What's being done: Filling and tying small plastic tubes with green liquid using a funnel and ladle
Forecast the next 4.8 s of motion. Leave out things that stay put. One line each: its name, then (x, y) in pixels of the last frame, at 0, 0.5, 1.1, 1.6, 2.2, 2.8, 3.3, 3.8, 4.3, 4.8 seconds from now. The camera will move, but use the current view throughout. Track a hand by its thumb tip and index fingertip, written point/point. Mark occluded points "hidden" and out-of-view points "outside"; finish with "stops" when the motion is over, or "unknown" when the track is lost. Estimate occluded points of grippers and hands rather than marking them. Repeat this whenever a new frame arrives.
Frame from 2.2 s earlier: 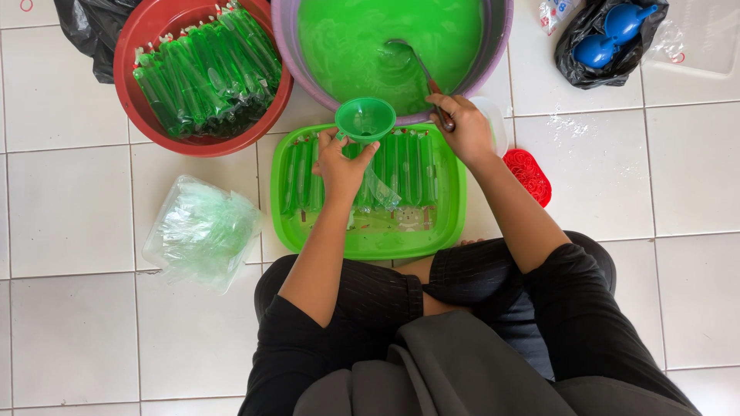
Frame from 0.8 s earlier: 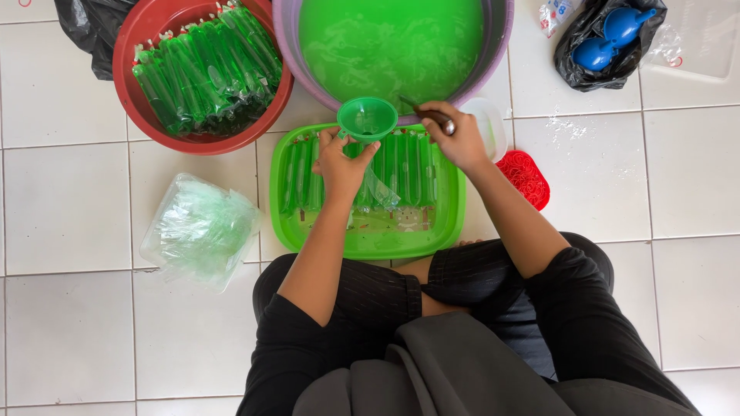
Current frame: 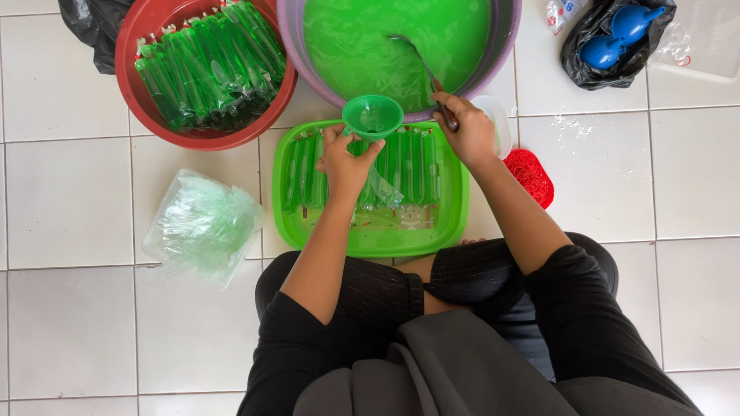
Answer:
metal ladle with wooden handle: (429, 75) (458, 70) (454, 100) (430, 86) (443, 81) (468, 78) (459, 91) (454, 99) (456, 101) (458, 106)
small clear plastic tube: (383, 186) (384, 189) (383, 188) (384, 189) (383, 194) (384, 195) (385, 194) (383, 182) (374, 170) (372, 166)
left hand: (380, 144)/(363, 145) (380, 144)/(364, 145) (380, 145)/(363, 146) (381, 144)/(366, 146) (380, 147)/(364, 146) (380, 147)/(367, 146) (384, 140)/(371, 142) (379, 129)/(364, 132) (375, 122)/(359, 125) (377, 124)/(360, 128)
right hand: (436, 118)/(433, 98) (454, 108)/(460, 90) (460, 98)/(458, 93) (476, 85)/(471, 87) (497, 71)/(496, 84) (544, 63)/(533, 75) (533, 74)/(524, 85) (535, 89)/(521, 93) (551, 106)/(537, 105) (557, 121)/(546, 117)

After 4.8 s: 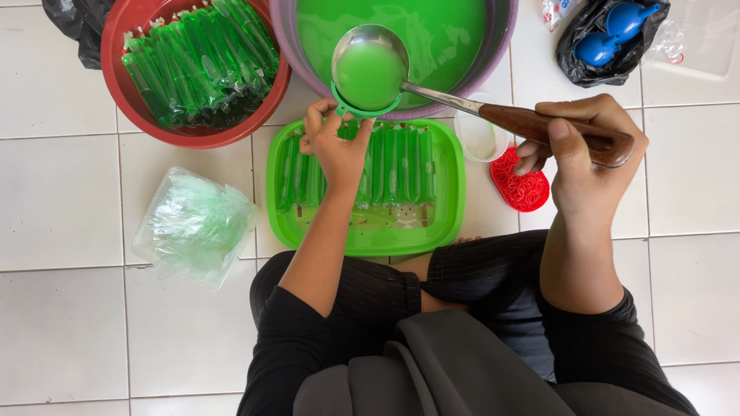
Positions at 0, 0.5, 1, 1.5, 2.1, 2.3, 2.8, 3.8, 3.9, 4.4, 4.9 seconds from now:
metal ladle with wooden handle: (457, 103) (454, 107) (439, 112) (416, 114) (431, 107) (466, 76) (458, 84) (381, 149) (382, 134) stops
green plastic funnel: (365, 110) (362, 112) (348, 113) (330, 112) (330, 113) (325, 94) (311, 95) (343, 106) (359, 110) (407, 71) (533, 82)
small clear plastic tube: (368, 164) (367, 164) (359, 163) (346, 144) (344, 145) (341, 143) (334, 142) (353, 173) (360, 173) (386, 160) (367, 160)
left hand: (372, 121)/(356, 125) (370, 118)/(353, 129) (360, 118)/(341, 130) (344, 112)/(330, 113) (341, 116)/(327, 115) (342, 120)/(326, 123) (331, 124)/(320, 113) (354, 134)/(348, 129) (370, 137)/(364, 131) (398, 153)/(396, 143) (376, 139)/(371, 139)
right hand: (556, 118)/(544, 115) (553, 138)/(545, 130) (528, 163)/(526, 147) (498, 184)/(499, 164) (542, 129)/(526, 124) (592, 90)/(571, 97) (491, 94)/(486, 92) (384, 187)/(381, 174) (377, 166)/(401, 132) (404, 111)/(419, 71) (557, 82)/(557, 87)

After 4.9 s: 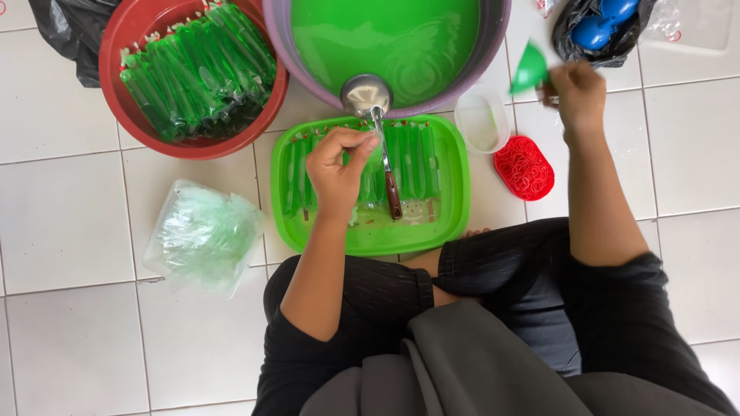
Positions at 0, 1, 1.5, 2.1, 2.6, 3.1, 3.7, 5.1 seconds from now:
green plastic funnel: (531, 72) (515, 118) stops
small clear plastic tube: (370, 162) (402, 164) (445, 115) (444, 107) (442, 107) (451, 106) (413, 162) (413, 176)
left hand: (377, 140)/(373, 140) (401, 143)/(400, 142) (432, 111)/(444, 89) (418, 75)/(447, 85) (417, 77)/(447, 82) (465, 101)/(461, 100) (419, 139)/(432, 135) (425, 163)/(428, 149)
right hand: (554, 69)/(555, 74) (401, 155)/(401, 149) (449, 101)/(452, 100) (446, 78)/(447, 78) (448, 76)/(449, 77) (456, 99)/(462, 95) (515, 169)/(524, 161) (468, 117)/(472, 111)

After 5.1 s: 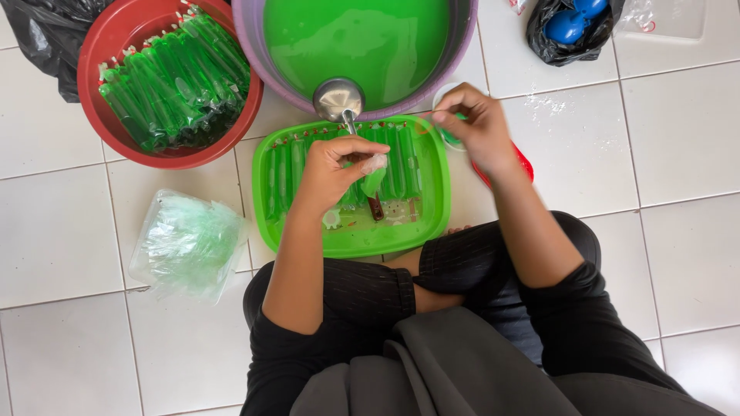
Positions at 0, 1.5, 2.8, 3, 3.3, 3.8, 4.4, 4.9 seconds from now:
small clear plastic tube: (373, 176) (398, 148) (439, 185) (448, 237) (372, 124) (394, 176) (387, 202) (452, 196)
red rubber band: (425, 112) (427, 135) (428, 208) (429, 180) (431, 148) (411, 174) (404, 174) (449, 137)
left hand: (384, 162)/(386, 149) (408, 141)/(402, 140) (460, 169)/(462, 169) (419, 185)/(421, 189) (418, 154)/(418, 154) (403, 169)/(404, 172) (397, 192)/(398, 192) (439, 205)/(435, 207)
right hand: (429, 116)/(433, 110) (505, 118)/(487, 107) (367, 268)/(387, 262) (388, 212)/(386, 217) (459, 156)/(466, 161) (432, 207)/(429, 220) (401, 183)/(413, 194) (449, 137)/(445, 104)

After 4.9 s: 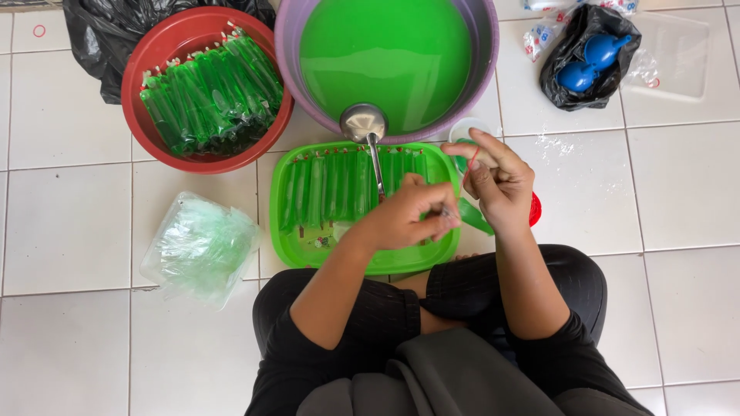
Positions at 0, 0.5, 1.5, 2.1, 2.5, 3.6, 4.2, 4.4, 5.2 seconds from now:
small clear plastic tube: (472, 216) (414, 207) (412, 203) (409, 201) (409, 200) (411, 191) (413, 206) (410, 215) (414, 187)
red rubber band: (473, 162) (438, 178) hidden hidden hidden hidden hidden hidden hidden
left hand: (459, 223)/(455, 226) (427, 196)/(422, 198) (414, 190)/(420, 192) (413, 178)/(414, 182) (404, 181)/(402, 180) (415, 170)/(355, 111) (423, 201)/(374, 116) (420, 201)/(376, 118) (418, 170)/(336, 131)
right hand: (471, 163)/(471, 132) (425, 206)/(443, 120) (420, 198)/(419, 155) (420, 195)/(418, 185) (417, 183)/(412, 182) (420, 173)/(424, 171) (412, 186)/(407, 179) (416, 182)/(416, 178) (433, 166)/(436, 134)

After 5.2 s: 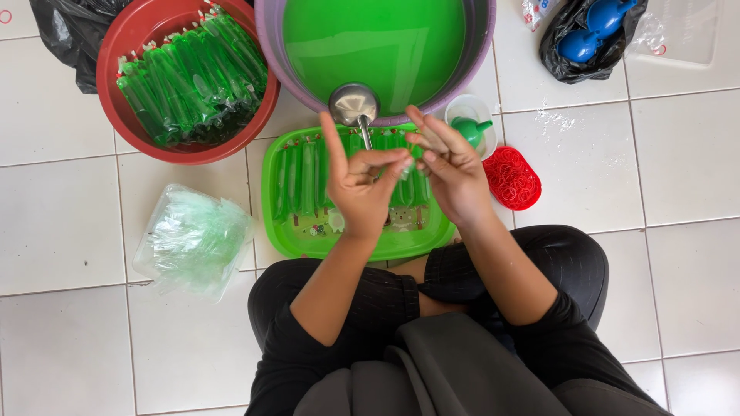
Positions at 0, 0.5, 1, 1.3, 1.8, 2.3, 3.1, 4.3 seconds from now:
small clear plastic tube: (406, 176) (423, 190) (422, 180) (424, 184) (416, 197) (408, 207) (396, 191) (406, 199)
red rubber band: hidden hidden (423, 164) (432, 166) (423, 186) (409, 174) (388, 155) hidden
left hand: (410, 157)/(321, 119) (435, 175)/(370, 119) (427, 173)/(417, 153) (425, 175)/(414, 163) (423, 184)/(430, 178) (401, 197)/(400, 203) (390, 155)/(365, 103) (421, 188)/(353, 104)
right hand: (426, 152)/(428, 118) (429, 147)/(451, 102) (431, 147)/(454, 98) (423, 171)/(449, 101) (411, 189)/(424, 121) (414, 201)/(420, 179) (400, 181)/(429, 176) (412, 171)/(392, 163)

